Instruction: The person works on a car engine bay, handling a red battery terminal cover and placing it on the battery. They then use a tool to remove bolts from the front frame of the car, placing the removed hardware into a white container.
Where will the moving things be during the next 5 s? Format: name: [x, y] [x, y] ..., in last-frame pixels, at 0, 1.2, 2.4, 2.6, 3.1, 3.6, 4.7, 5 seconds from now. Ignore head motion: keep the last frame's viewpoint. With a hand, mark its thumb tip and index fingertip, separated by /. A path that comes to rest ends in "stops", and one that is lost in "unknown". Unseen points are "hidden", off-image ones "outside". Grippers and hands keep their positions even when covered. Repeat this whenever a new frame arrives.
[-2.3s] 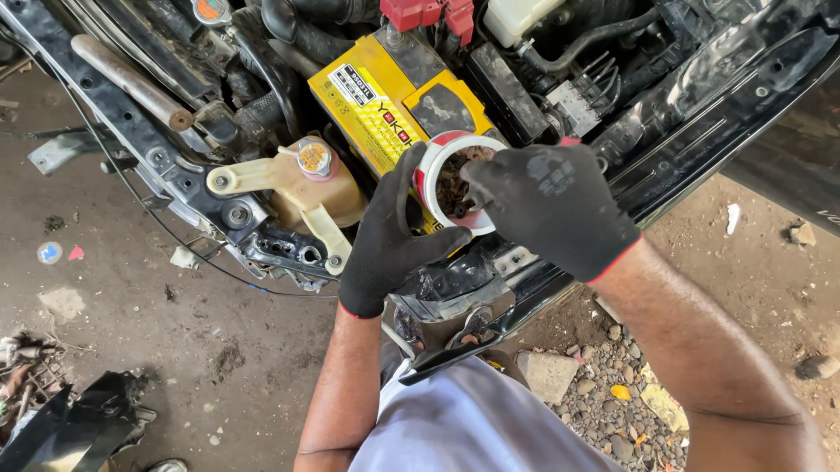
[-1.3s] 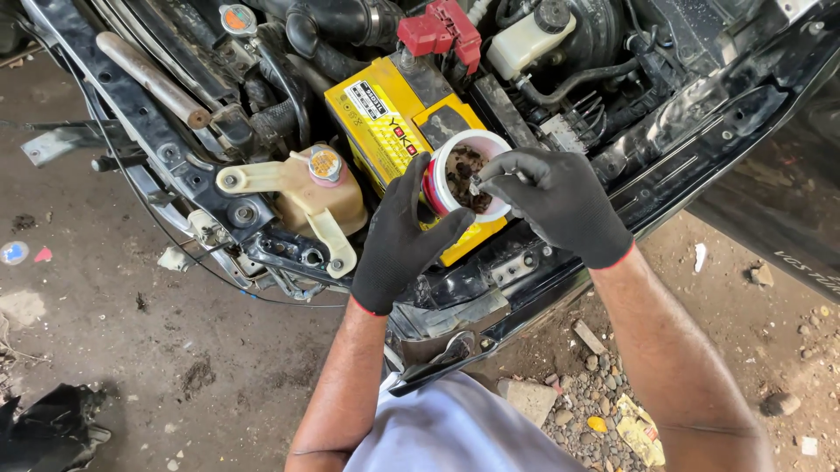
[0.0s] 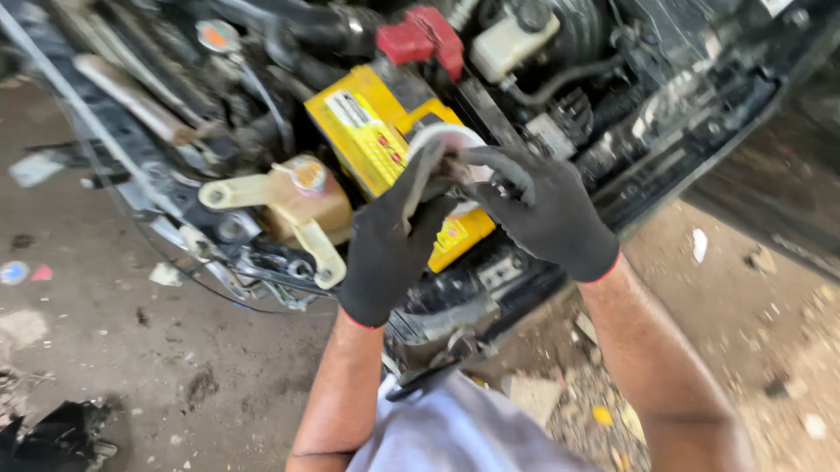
small metal bolt: hidden [553, 234] [523, 251] hidden hidden hidden hidden hidden
left hand: [451, 199]/[435, 138] [542, 312]/[493, 243] [536, 299]/[487, 246] [539, 298]/[487, 246] [537, 296]/[483, 247] [537, 296]/[483, 250] [523, 292]/[472, 251] [520, 293]/[475, 254]
right hand: [476, 187]/[471, 160] [559, 231]/[550, 215] [534, 253]/[526, 239] [527, 255]/[519, 240] [523, 258]/[520, 229] [523, 257]/[515, 237] [517, 259]/[522, 235] [519, 256]/[524, 237]

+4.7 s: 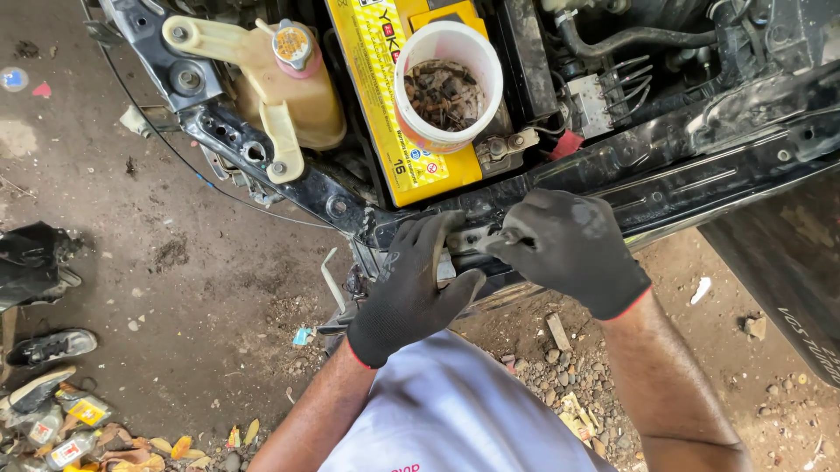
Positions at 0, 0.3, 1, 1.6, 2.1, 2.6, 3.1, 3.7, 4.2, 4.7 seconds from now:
left hand: [478, 278]/[454, 211] [474, 276]/[453, 214] [450, 241]/[453, 234] [445, 238]/[455, 232] [444, 237]/[450, 226] [456, 240]/[454, 232] [458, 242]/[456, 234] [462, 242]/[453, 236] [465, 240]/[458, 231] [462, 239]/[462, 227]
right hand: [492, 244]/[511, 225] [496, 243]/[513, 228] [493, 241]/[513, 236] [492, 244]/[502, 237] [524, 223]/[514, 200] [511, 242]/[502, 228] [499, 261]/[513, 229] [504, 251]/[503, 229] stops

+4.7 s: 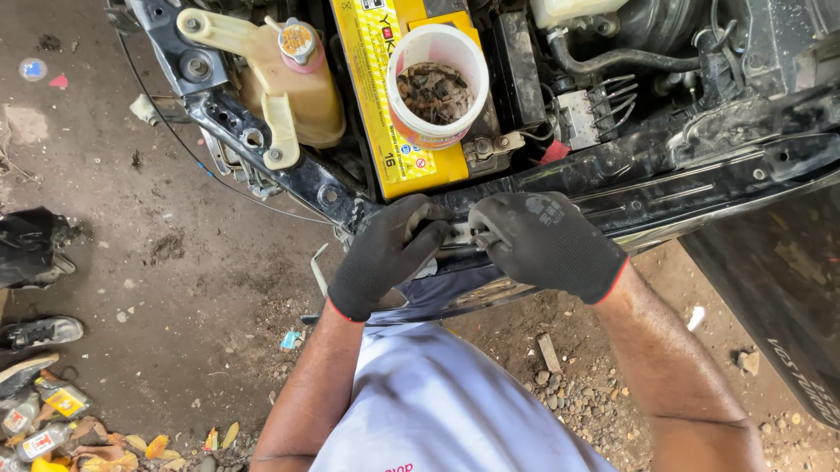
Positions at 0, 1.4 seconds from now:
right hand: [476, 243]/[487, 220] [500, 235]/[505, 221]

